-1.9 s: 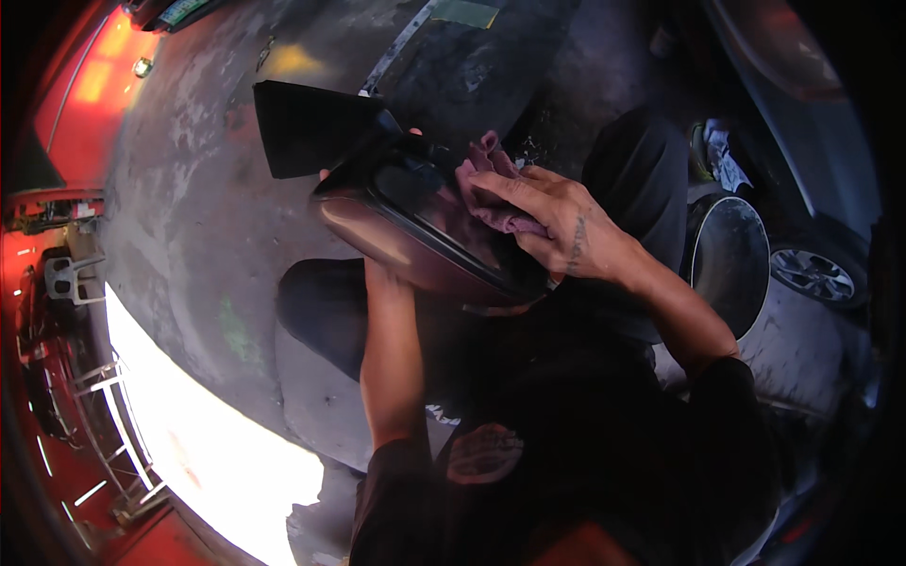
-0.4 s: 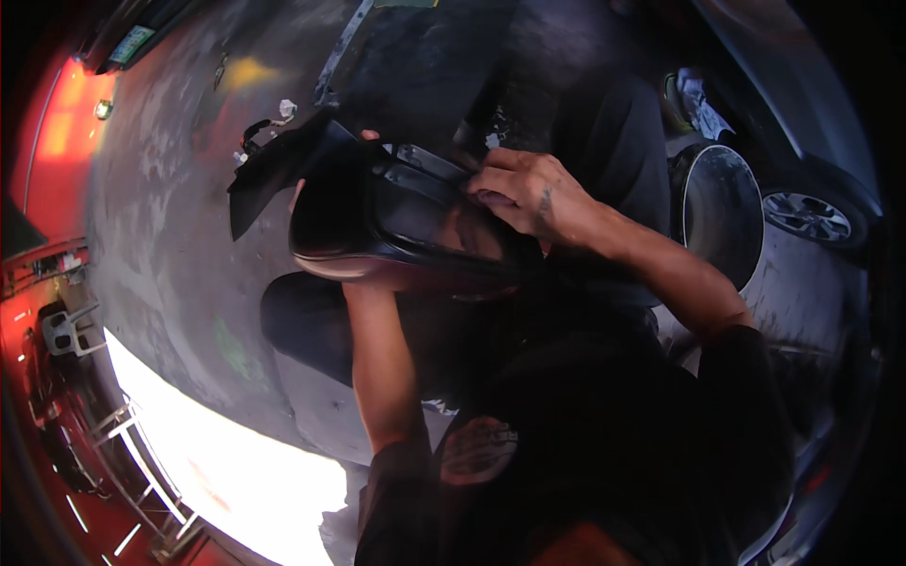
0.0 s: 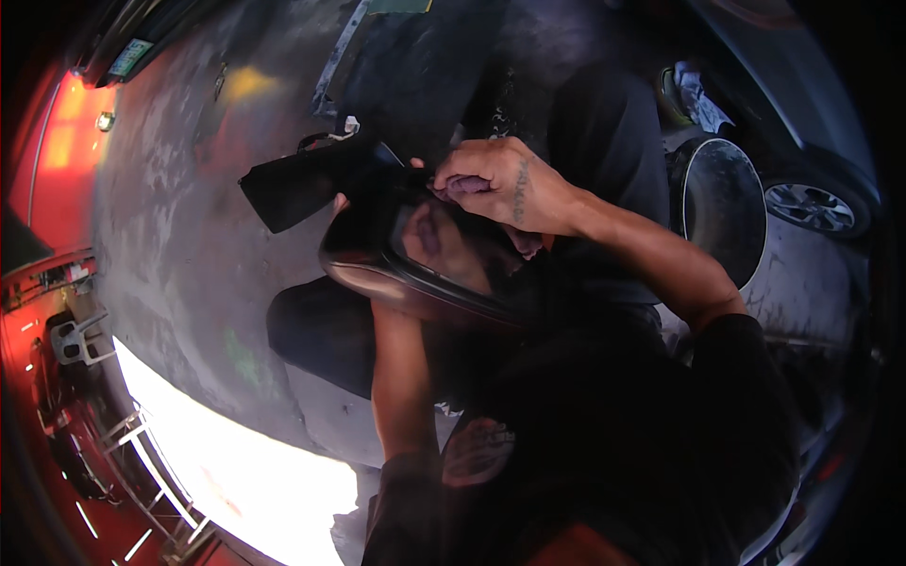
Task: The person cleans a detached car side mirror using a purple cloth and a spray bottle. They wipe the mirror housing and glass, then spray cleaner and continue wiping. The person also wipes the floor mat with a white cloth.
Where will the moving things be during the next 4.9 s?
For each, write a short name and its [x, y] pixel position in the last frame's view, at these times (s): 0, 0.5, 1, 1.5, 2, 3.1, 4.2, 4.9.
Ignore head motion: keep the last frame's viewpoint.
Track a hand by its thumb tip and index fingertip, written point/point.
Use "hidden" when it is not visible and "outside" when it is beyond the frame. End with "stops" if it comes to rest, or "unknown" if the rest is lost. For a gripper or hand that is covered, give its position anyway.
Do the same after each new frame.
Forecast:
black car side mirror: [411, 243] [412, 243] [402, 239] [409, 239] [397, 252] [346, 278] [392, 271] [373, 286]
purple cloth: [474, 190] [499, 223] [482, 211] [412, 174] [511, 226] [419, 225] [523, 232] [477, 196]
left hand: [350, 210]/[400, 174] [345, 207]/[383, 174] [332, 213]/[359, 180] [326, 210]/[361, 174] [298, 226]/[329, 169] [261, 262]/[285, 205] [326, 302]/[318, 286] [268, 257]/[308, 218]
right hand: [458, 199]/[441, 187] [500, 223]/[475, 210] [505, 224]/[483, 217] [465, 197]/[430, 185] [520, 238]/[523, 231] [465, 307]/[423, 254] [463, 187]/[458, 184] [431, 200]/[427, 202]

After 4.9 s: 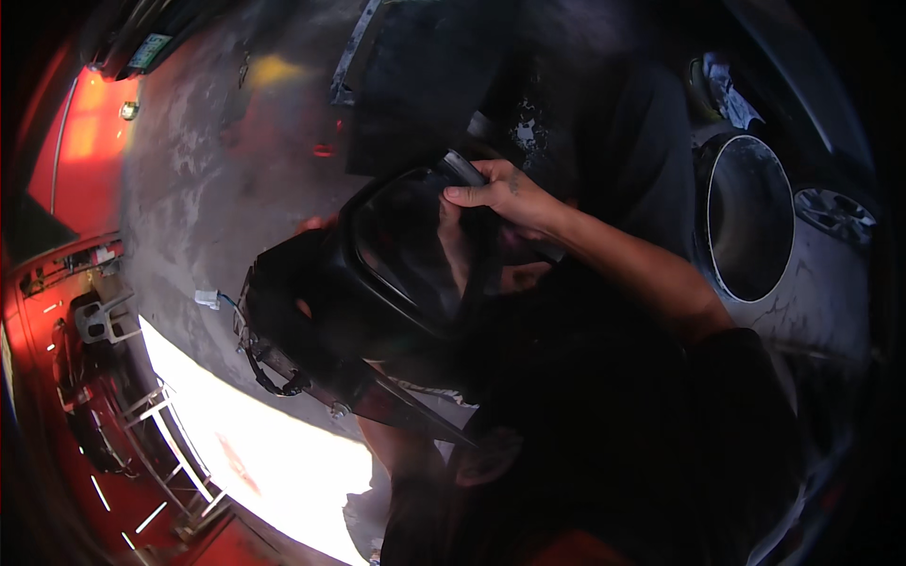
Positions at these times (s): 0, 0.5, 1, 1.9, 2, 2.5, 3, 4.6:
black car side mirror: [385, 276] [355, 286] [380, 300] [398, 292] [395, 291] [400, 293] hidden [388, 299]
purple cloth: [493, 188] [459, 162] [403, 170] [448, 121] [434, 127] [441, 138] [412, 143] [466, 135]
left hand: [282, 247]/[321, 209] [251, 268]/[288, 232] [272, 265]/[299, 234] [293, 238]/[309, 214] [292, 240]/[309, 216] [306, 237]/[324, 213] unknown
right hand: [446, 190]/[443, 192] [456, 169]/[455, 173] [417, 182]/[410, 169] [454, 169]/[423, 163] [458, 174]/[416, 168] [473, 176]/[441, 163] [441, 180]/[410, 175] [449, 135]/[433, 125]

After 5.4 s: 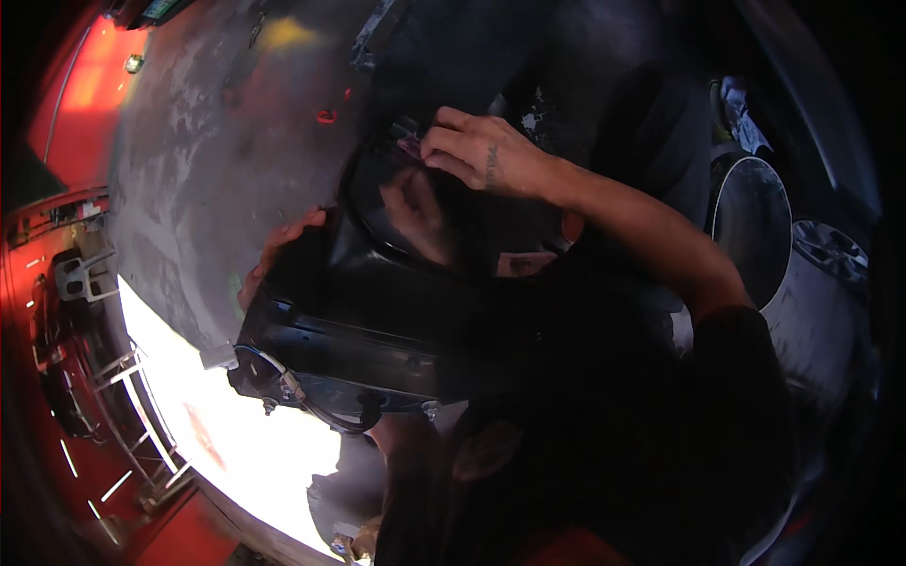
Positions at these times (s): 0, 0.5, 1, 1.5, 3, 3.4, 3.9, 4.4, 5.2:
black car side mirror: [389, 269] [388, 264] [381, 203] [379, 192] [427, 204] [408, 267] [409, 272] [403, 273] [410, 264]
purple cloth: [412, 139] [525, 268] [489, 254] [484, 245] hidden hidden [466, 232] [479, 231] [485, 227]
left hand: [243, 260]/[293, 200] [226, 282]/[281, 208] [223, 301]/[285, 217] [370, 371]/[345, 253] [441, 360]/[374, 260] [304, 170]/[370, 124] [334, 165]/[387, 138] [367, 164]/[378, 140] [359, 159]/[381, 137]
right hand: [434, 163]/[431, 154] [493, 233]/[494, 242] [452, 172]/[423, 207] [461, 177]/[449, 195] [459, 142]/[438, 165] [438, 204]/[424, 230] [493, 241]/[481, 222] [465, 240]/[475, 234] [451, 206]/[471, 213]

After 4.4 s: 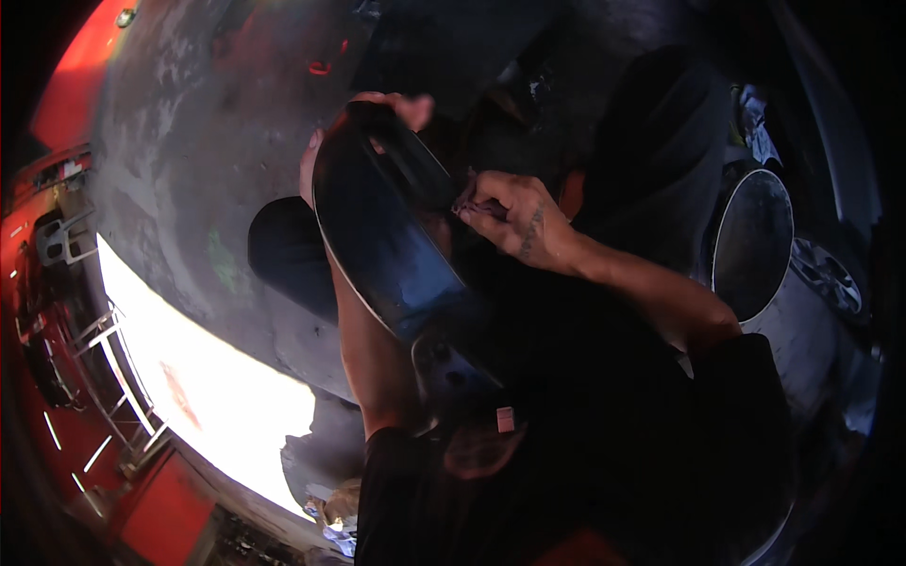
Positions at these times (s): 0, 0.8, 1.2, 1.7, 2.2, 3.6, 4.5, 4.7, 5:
black car side mirror: [394, 243] [402, 234] [391, 242] [381, 242] [384, 237] [453, 198] [431, 260] [409, 249] [397, 236]
purple cloth: [478, 202] [487, 199] [478, 215] [491, 189] [514, 185] [476, 323] [340, 119] [359, 114] [476, 200]
left hand: [362, 119]/[378, 94] [354, 113]/[382, 90] [342, 106]/[373, 82] [332, 109]/[347, 91] [348, 86]/[390, 74] [372, 97]/[405, 90] [350, 135]/[385, 97] [321, 129]/[365, 77] [312, 129]/[364, 71]
right hand: [463, 210]/[474, 205] [451, 172]/[472, 182] [470, 219]/[483, 216] [493, 257]/[474, 248] [494, 236]/[480, 231] [553, 379]/[518, 379] [389, 204]/[352, 175] [394, 127]/[367, 99] [477, 202]/[464, 192]

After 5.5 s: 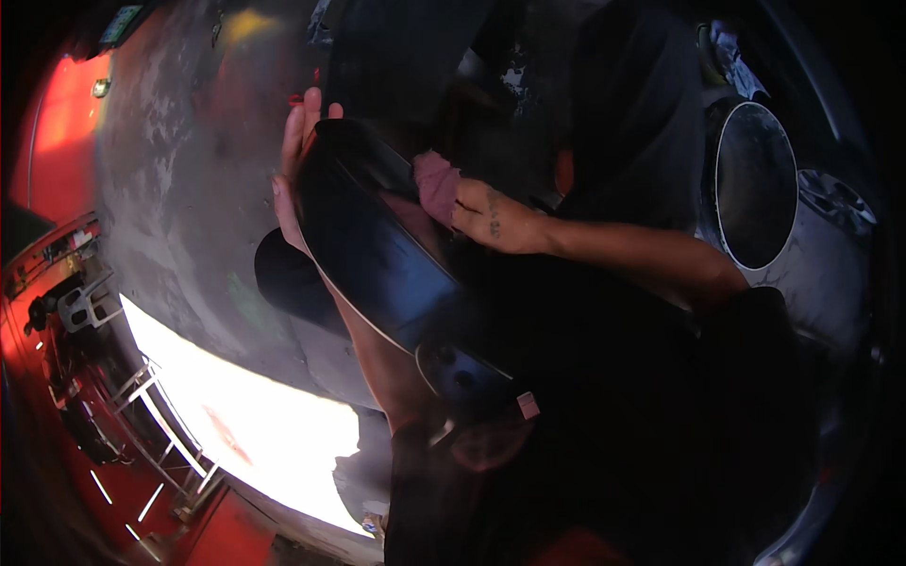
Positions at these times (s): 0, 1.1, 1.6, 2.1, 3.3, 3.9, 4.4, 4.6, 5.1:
black car side mirror: [385, 252] [306, 135] [284, 139] [330, 125] [303, 140] [287, 144] [281, 147] [307, 139] [245, 161]
purple cloth: [437, 187] [447, 68] [448, 143] [541, 84] [472, 87] [387, 260] [394, 270] [392, 158] [528, 46]
left hand: [265, 175]/[299, 110] [413, 231]/[342, 202] [387, 232]/[319, 216] [408, 225]/[300, 198] [380, 229]/[262, 229] [374, 241]/[254, 240] [372, 250]/[276, 233] [382, 237]/[288, 224] [361, 234]/[298, 226]
right hand: [446, 221]/[433, 214] [439, 94]/[424, 97] [460, 179]/[464, 176] [557, 122]/[531, 113] [509, 84]/[485, 35] [409, 247]/[367, 239] [410, 260]/[371, 250] [438, 198]/[387, 186] [548, 26]/[511, 10]

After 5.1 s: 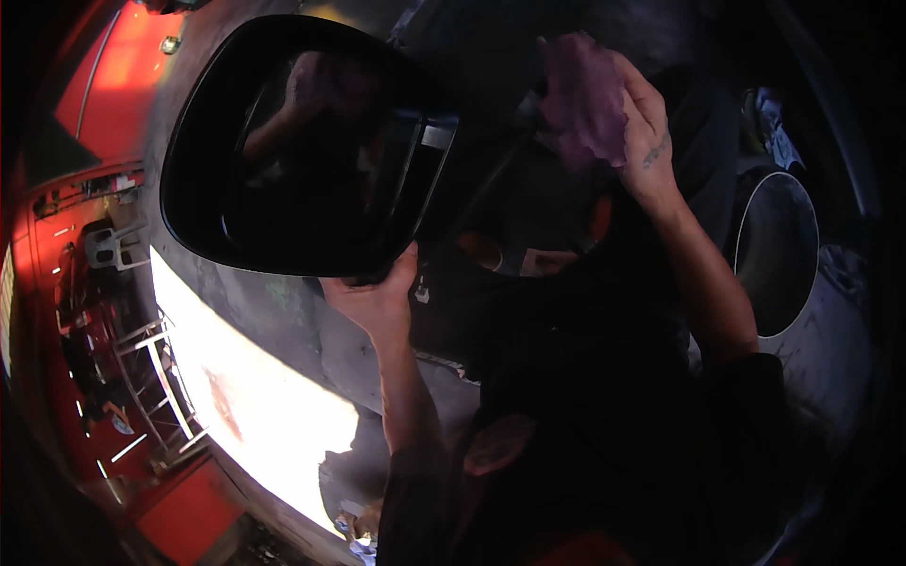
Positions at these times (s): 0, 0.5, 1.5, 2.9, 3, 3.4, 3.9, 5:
black car side mirror: [319, 153] [320, 141] [280, 147] [302, 158] [298, 160] [295, 156] [293, 139] [305, 168]
purple cloth: [583, 102] [478, 198] [350, 146] [425, 183] [442, 192] [419, 158] [371, 141] [366, 91]
left hand: [409, 242]/[354, 222] [414, 236]/[354, 208] [316, 198]/[334, 153] [290, 225]/[306, 183] [291, 223]/[308, 182] [298, 207]/[310, 173] [312, 193]/[336, 151] [300, 220]/[318, 178]
right hand: [603, 87]/[573, 66] [504, 198]/[486, 166] [389, 206]/[354, 185] [441, 191]/[425, 178] [442, 189]/[422, 173] [429, 183]/[403, 171] [391, 175]/[343, 158] [418, 123]/[394, 92]

